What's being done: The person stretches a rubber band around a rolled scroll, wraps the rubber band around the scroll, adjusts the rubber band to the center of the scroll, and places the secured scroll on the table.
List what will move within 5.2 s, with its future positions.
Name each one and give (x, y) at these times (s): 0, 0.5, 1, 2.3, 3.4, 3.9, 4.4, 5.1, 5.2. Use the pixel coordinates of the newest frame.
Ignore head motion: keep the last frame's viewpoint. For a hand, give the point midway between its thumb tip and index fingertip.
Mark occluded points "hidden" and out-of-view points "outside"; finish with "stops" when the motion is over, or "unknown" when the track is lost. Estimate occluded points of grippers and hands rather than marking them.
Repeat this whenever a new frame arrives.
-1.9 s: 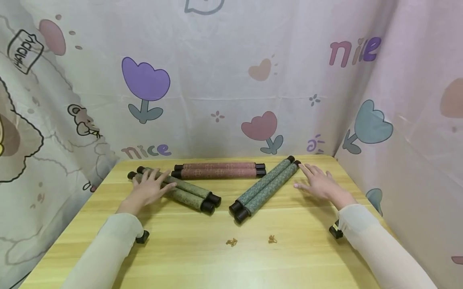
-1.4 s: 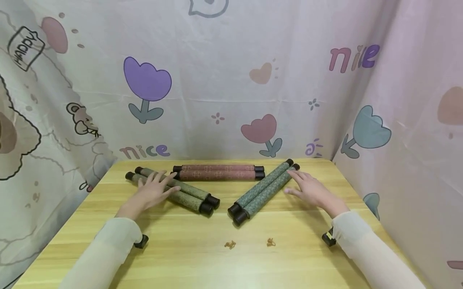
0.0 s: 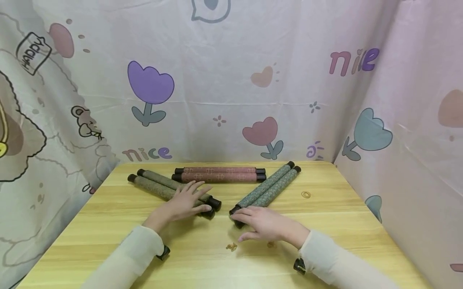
tan rubber band: (231, 247) (231, 247) hidden hidden (240, 207) stops
left hand: (205, 198) (213, 205) (219, 214) (229, 214) (233, 207) stops
right hand: (229, 229) (224, 240) (222, 250) (228, 232) (237, 208) stops

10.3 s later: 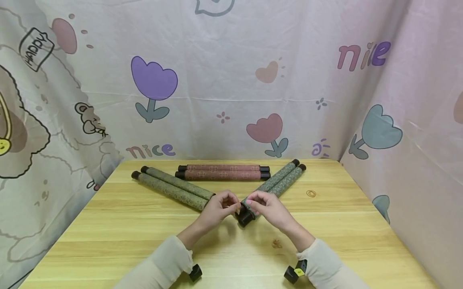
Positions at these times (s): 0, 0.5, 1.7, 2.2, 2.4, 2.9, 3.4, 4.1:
tan rubber band: (242, 205) (243, 212) (248, 199) (260, 195) (265, 194) (260, 183) (264, 183) (267, 181)
left hand: (235, 207) (239, 211) (233, 202) (235, 208) (239, 210) (243, 196) (242, 190) (251, 189)
right hand: (242, 204) (240, 210) (259, 189) (276, 179) (282, 175) (268, 175) (270, 181) (271, 173)

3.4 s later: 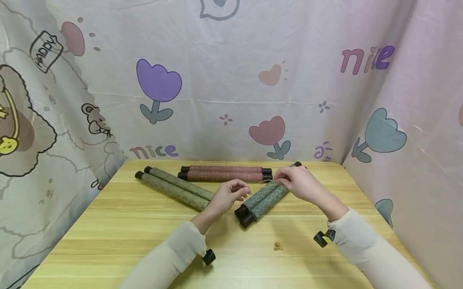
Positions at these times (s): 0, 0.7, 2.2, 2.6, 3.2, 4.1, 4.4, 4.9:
teal patterned rolled scroll: (274, 192) (274, 192) (274, 192) (273, 192) (272, 193) (261, 188) (251, 185) (234, 185)
tan rubber band: (266, 185) (269, 183) (286, 181) (288, 181) (290, 182) (293, 181) (293, 177) (290, 178)
left hand: (244, 191) (253, 191) (275, 196) (272, 195) (273, 197) (265, 184) (258, 180) (241, 182)
right hand: (272, 183) (273, 175) (280, 174) (283, 174) (284, 175) (291, 173) stops

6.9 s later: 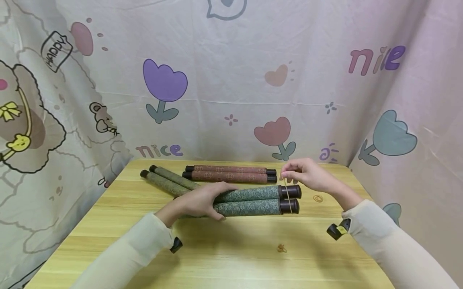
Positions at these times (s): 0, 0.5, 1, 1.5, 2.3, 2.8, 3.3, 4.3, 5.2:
teal patterned rolled scroll: (232, 202) (233, 210) (229, 215) (222, 201) (220, 195) (220, 190) (222, 186) (215, 195) (220, 204)
tan rubber band: (289, 194) (287, 200) (288, 203) (283, 188) (281, 176) (274, 163) (271, 157) (266, 165) (274, 179)
left hand: (228, 205) (228, 212) (233, 218) (226, 204) (220, 198) (217, 194) (219, 187) (215, 194) (222, 204)
right hand: (279, 177) (279, 177) (276, 168) (278, 169) (280, 165) (285, 158) (277, 164) (282, 169) (275, 179)

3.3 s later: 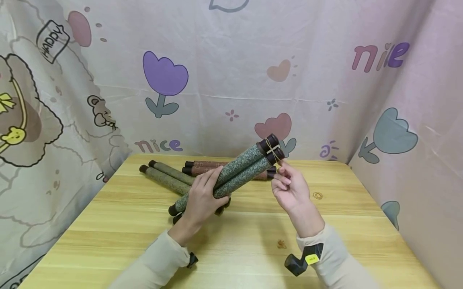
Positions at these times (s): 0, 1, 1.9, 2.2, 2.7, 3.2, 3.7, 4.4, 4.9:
teal patterned rolled scroll: (224, 182) (215, 192) (221, 201) (223, 203) (225, 203) (227, 202) (222, 189) (224, 189) (219, 195)
tan rubber band: (273, 153) (268, 162) (275, 176) (276, 177) (272, 172) (268, 167) (262, 162) (263, 167) (262, 172)
left hand: (221, 184) (216, 190) (223, 201) (226, 201) (229, 204) (230, 202) (223, 188) (224, 189) (221, 193)
right hand: (280, 161) (285, 166) (276, 176) (275, 178) (271, 179) (258, 180) (264, 177) (260, 186) (272, 184)

